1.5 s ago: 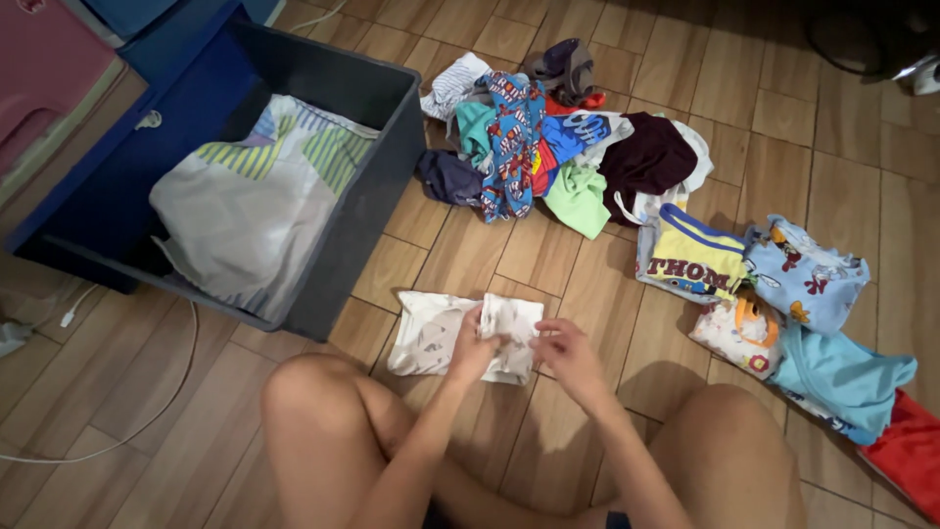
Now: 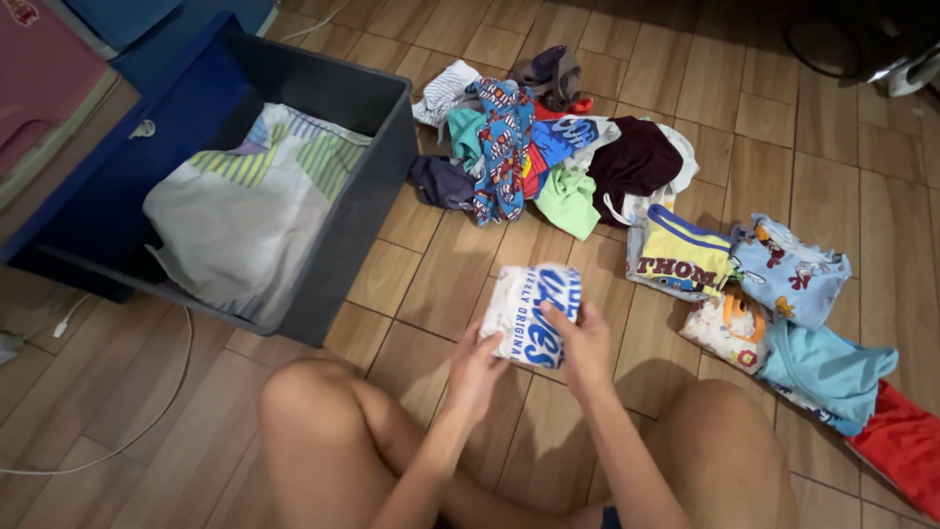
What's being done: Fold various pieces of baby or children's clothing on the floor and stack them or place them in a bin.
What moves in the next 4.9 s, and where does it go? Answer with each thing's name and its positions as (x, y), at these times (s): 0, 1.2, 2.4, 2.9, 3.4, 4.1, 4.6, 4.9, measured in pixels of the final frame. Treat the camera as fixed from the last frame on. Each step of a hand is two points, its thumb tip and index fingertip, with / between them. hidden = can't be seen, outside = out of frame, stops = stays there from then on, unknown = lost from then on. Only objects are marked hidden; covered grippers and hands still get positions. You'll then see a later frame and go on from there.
white T-shirt with blue lettering: (530, 314) (546, 325) (746, 349) (853, 351) (849, 368) stops
blue Iron Man print shirt: (502, 150) (502, 150) (502, 150) (502, 150) (504, 137) (537, 297) (559, 347) (546, 323)
left hand: (499, 334)/(501, 318) (522, 296)/(516, 292) (704, 339)/(685, 300) (716, 334)/(716, 319) (522, 220)/(514, 191) (520, 392)/(519, 356) (462, 352)/(458, 344) (431, 292)/(431, 295)
right hand: (550, 307)/(549, 301) (593, 316)/(596, 317) (778, 358)/(787, 338) (860, 358)/(937, 355) (603, 304)/(608, 277) (534, 365)/(531, 347) (636, 339)/(641, 295) (664, 316)/(661, 320)

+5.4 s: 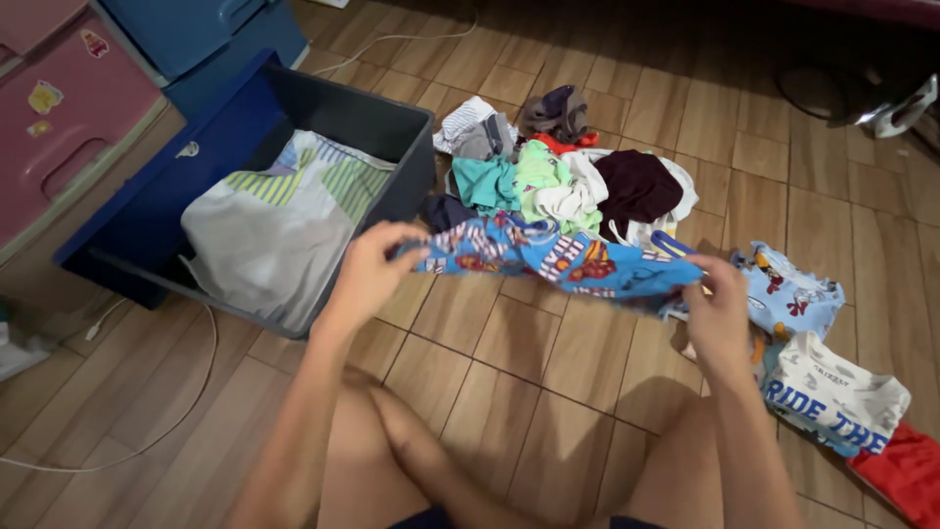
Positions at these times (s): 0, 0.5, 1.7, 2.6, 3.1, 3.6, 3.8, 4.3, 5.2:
blue Iron Man print shirt: (555, 262) (537, 326) (515, 389) (521, 328) (513, 355) (509, 361) (508, 363) (505, 383) (485, 382)
left hand: (424, 251)/(421, 236) (444, 373)/(449, 351) (432, 308)/(420, 316) (412, 333)/(412, 333) (395, 372)/(401, 369) (427, 294)/(428, 306) (415, 290)/(424, 313) (413, 330)/(412, 326) (503, 346)/(514, 354)
right hand: (684, 278)/(676, 267) (603, 371)/(625, 338) (602, 356)/(610, 361) (614, 387)/(618, 371) (616, 412)/(620, 407) (619, 313)/(610, 320) (633, 315)/(605, 333) (611, 370)/(607, 367) (555, 366)/(570, 357)

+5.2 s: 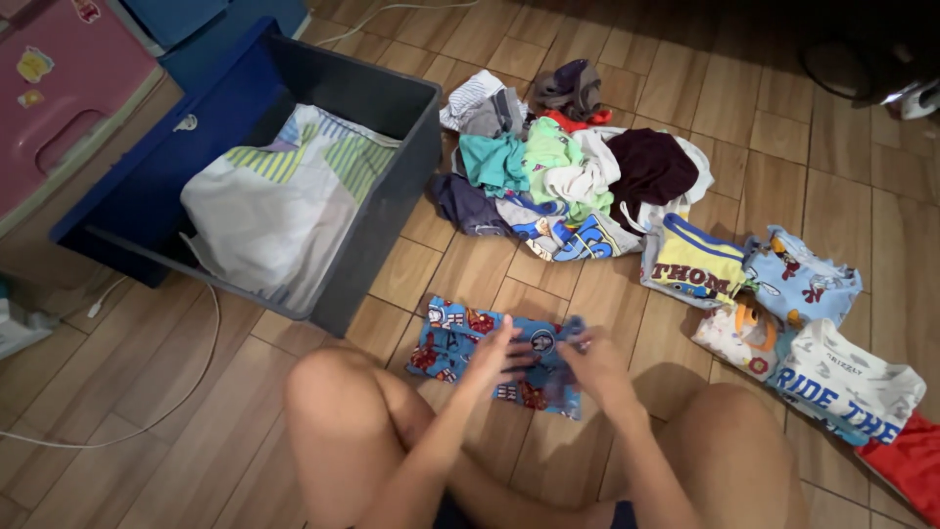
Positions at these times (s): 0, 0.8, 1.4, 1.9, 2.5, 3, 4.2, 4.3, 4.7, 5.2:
blue Iron Man print shirt: (495, 357) (501, 354) (494, 346) (562, 338) (538, 335) (647, 335) (855, 366) stops
gray tank top with blue trim: (566, 234) (566, 234) (566, 234) (566, 234) (566, 234) (566, 234) (557, 241) (554, 263) (535, 349) (557, 350)
left hand: (512, 321)/(523, 330) (519, 375)/(516, 339) (545, 370)/(533, 341) (523, 334)/(531, 327) (513, 349)/(507, 350) (624, 358)/(622, 325) (536, 300)/(545, 280) (537, 326)/(543, 312) (534, 384)/(551, 367) (513, 352)/(540, 325)
right hand: (565, 342)/(581, 334) (571, 357)/(574, 369) (572, 346)/(551, 350) (583, 326)/(575, 322) (545, 372)/(543, 372) (691, 346)/(673, 337) (600, 329)/(609, 309) (575, 326)/(580, 317) (568, 359)/(598, 318) (631, 359)/(648, 341)

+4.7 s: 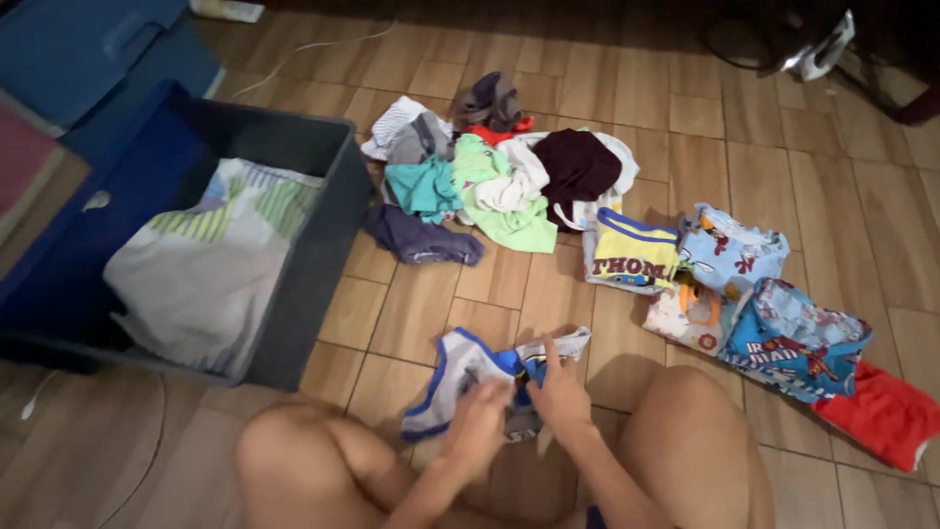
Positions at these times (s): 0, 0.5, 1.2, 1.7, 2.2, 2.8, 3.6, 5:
gray tank top with blue trim: (492, 382) (517, 377) (503, 381) (504, 384) (486, 385) (483, 370) (495, 370) (476, 364)
left hand: (497, 418)/(512, 398) (472, 389)/(495, 355) (422, 377)/(427, 375) (437, 357)/(424, 344) (383, 349)/(382, 357) (376, 349)/(376, 338) (485, 395)/(476, 365) (512, 387)/(496, 359)
right hand: (529, 385)/(552, 337) (595, 370)/(608, 348) (584, 363)/(598, 343) (498, 394)/(497, 376) (507, 354)/(527, 340) (588, 321)/(581, 310) (573, 360)/(579, 352) (528, 368)/(506, 374)

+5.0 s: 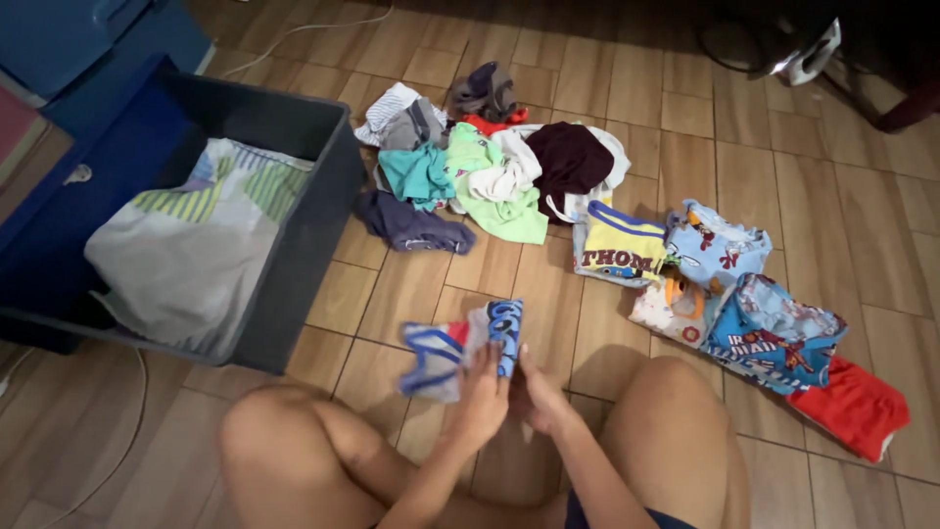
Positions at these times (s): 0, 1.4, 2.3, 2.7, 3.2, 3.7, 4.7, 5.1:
gray tank top with blue trim: (467, 350) (671, 308) (800, 334) stops
navy blue shorts: (413, 225) (413, 225) (413, 225) (437, 314) (450, 346) (462, 338) (460, 403) (470, 391)
left hand: (502, 373)/(487, 345) (579, 355)/(585, 348) (416, 268)/(406, 241) (462, 331)/(456, 318) (376, 344)/(386, 331) (450, 352)/(452, 337) (421, 373)/(430, 369) (426, 349)/(435, 340)
right hand: (518, 355)/(496, 360) (693, 346)/(680, 323) (673, 330)/(676, 306) (487, 362)/(480, 320) (506, 312)/(510, 313) (490, 340)/(476, 318) (478, 339)/(480, 339) (505, 321)/(510, 307)

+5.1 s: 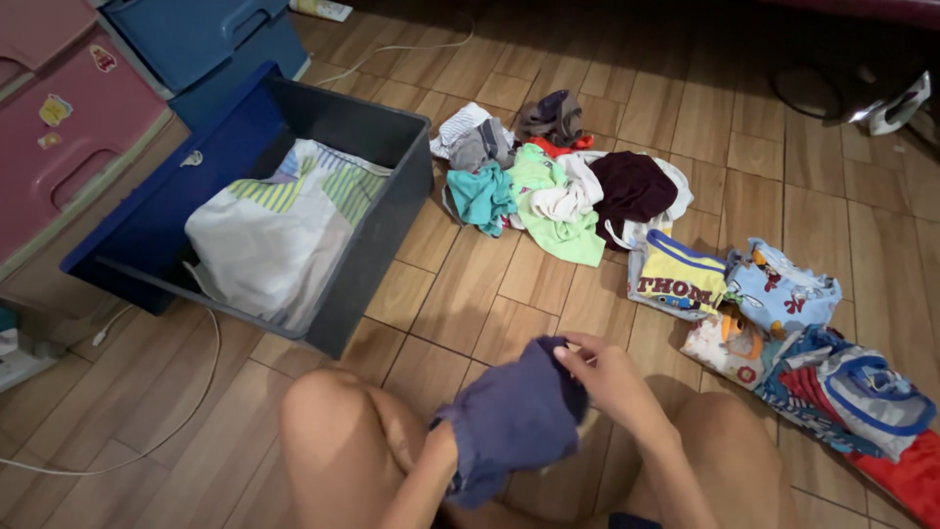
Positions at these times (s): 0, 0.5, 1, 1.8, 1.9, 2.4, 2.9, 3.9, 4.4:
navy blue shorts: (513, 417) (497, 379) (537, 282) (543, 357) (546, 363) (538, 361) (537, 363) (535, 356) (537, 367)
left hand: (472, 369)/(482, 361) (472, 360)/(482, 344) (452, 232)/(462, 260) (492, 348)/(481, 339) (490, 337)/(485, 329) (519, 360)/(491, 303) (488, 414)/(494, 406) (494, 366)/(465, 330) (492, 366)/(484, 352)
right hand: (559, 351)/(563, 338) (582, 309)/(585, 275) (631, 257)/(641, 226) (613, 430)/(611, 427) (611, 415)/(613, 418) (546, 360)/(557, 323) (594, 462)/(597, 437) (504, 403)/(517, 359) (578, 347)/(582, 331)

